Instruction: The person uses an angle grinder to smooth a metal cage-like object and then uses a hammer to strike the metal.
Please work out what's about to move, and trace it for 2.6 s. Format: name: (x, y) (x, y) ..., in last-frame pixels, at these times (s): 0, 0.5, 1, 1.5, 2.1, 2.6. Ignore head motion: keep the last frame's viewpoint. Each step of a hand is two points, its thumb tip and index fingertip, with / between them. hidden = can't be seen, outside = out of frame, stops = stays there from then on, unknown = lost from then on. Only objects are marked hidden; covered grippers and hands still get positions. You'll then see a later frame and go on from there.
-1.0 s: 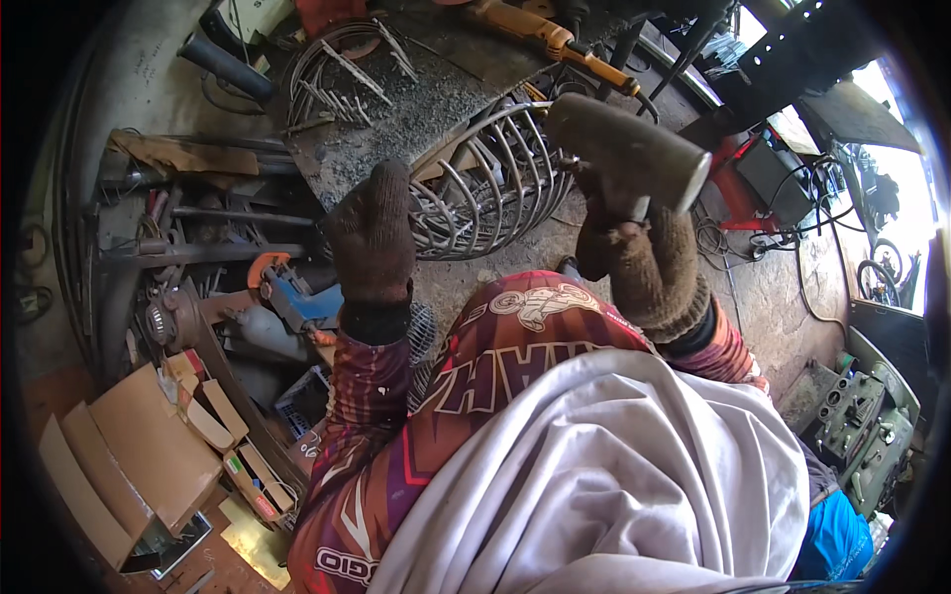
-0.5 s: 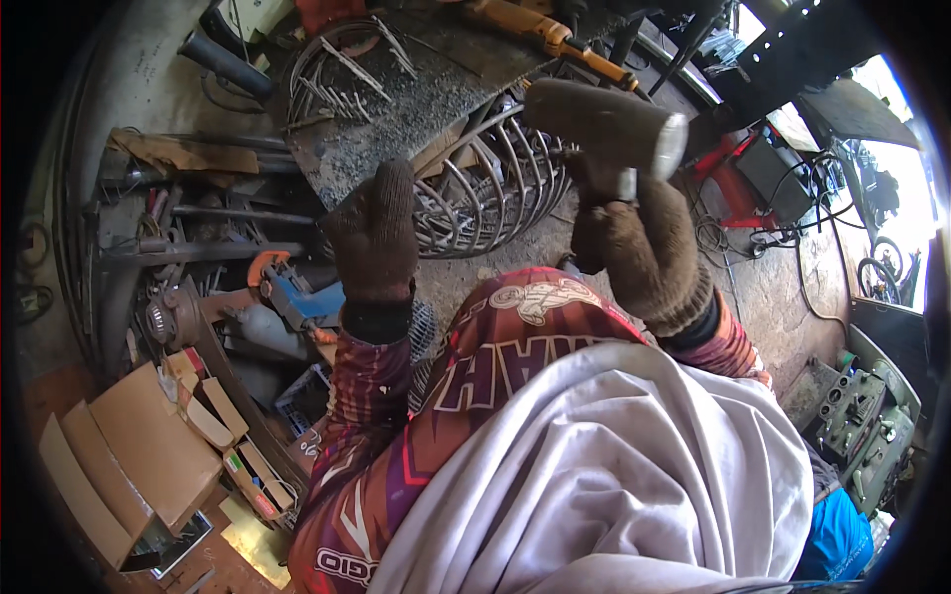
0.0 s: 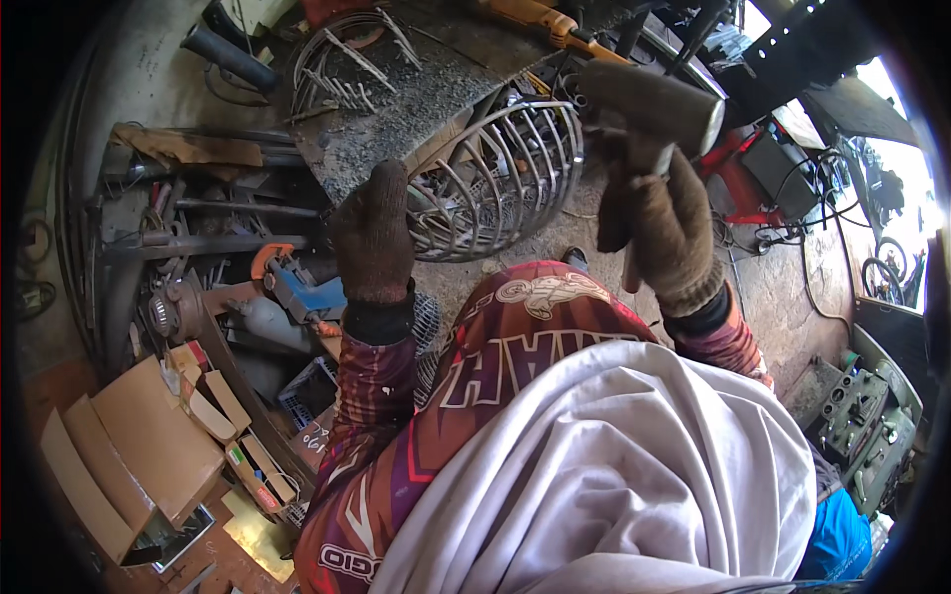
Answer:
curved metal rod cage: (490, 181) (529, 193) (553, 196) (527, 153) (547, 193) (543, 177)
steel hammer with metal handle: (648, 156) (657, 162) (667, 183) (663, 167) stops
left hand: (391, 164)/(406, 202) (411, 192)/(414, 166) (506, 223)/(474, 206) (486, 247)/(514, 245) (445, 184)/(436, 199) (430, 164)/(447, 191)
right hand: (637, 173)/(602, 147) (665, 151)/(632, 160) (687, 156)/(640, 172) (688, 133)/(652, 116) (651, 157)/(630, 155) (660, 167)/(633, 160)

